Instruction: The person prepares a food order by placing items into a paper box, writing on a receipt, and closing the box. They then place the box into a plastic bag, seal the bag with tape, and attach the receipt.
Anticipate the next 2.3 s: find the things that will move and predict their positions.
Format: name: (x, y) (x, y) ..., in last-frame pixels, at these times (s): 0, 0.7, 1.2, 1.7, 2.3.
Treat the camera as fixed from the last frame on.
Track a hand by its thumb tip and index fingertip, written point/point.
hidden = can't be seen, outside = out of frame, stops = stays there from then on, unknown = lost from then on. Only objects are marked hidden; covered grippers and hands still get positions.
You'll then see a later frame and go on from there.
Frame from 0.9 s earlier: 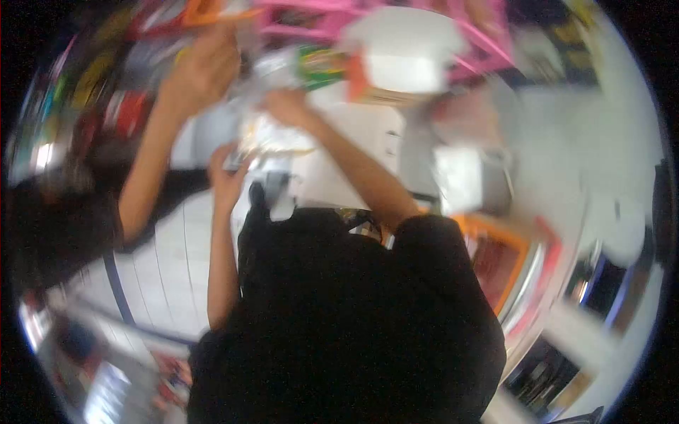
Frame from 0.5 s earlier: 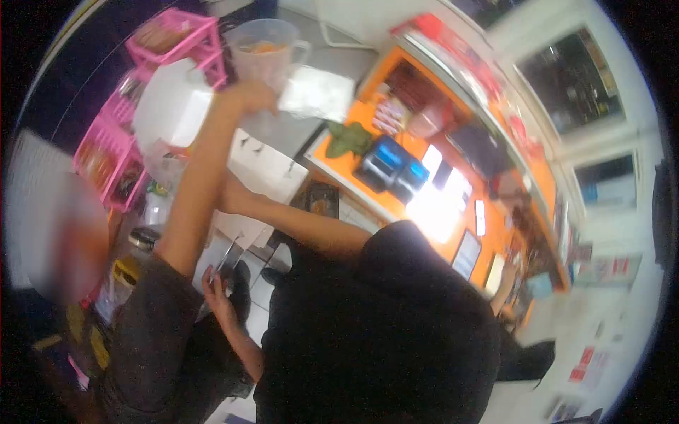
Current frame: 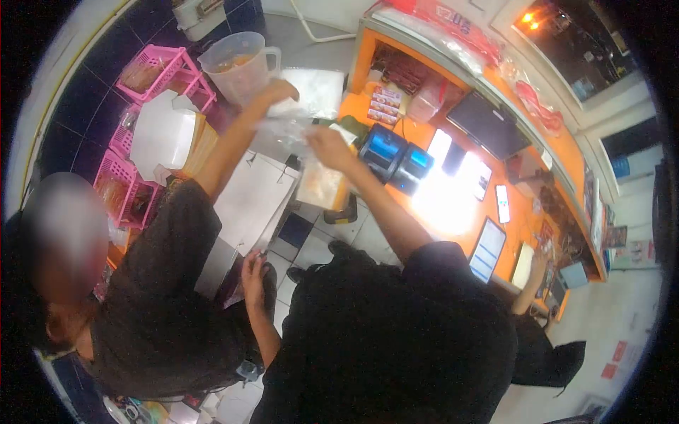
paper food box in clear plastic bag: (323, 177) (346, 113) (356, 112) hidden hidden
left hand: (257, 258)/(258, 251) (291, 304)/(291, 301) (311, 352)/(311, 348) (331, 409)/(333, 402) outside
right hand: (305, 139)/(306, 141) (353, 74)/(357, 79) (360, 85)/(364, 71) (298, 303)/(299, 292) (276, 405)/(274, 403)

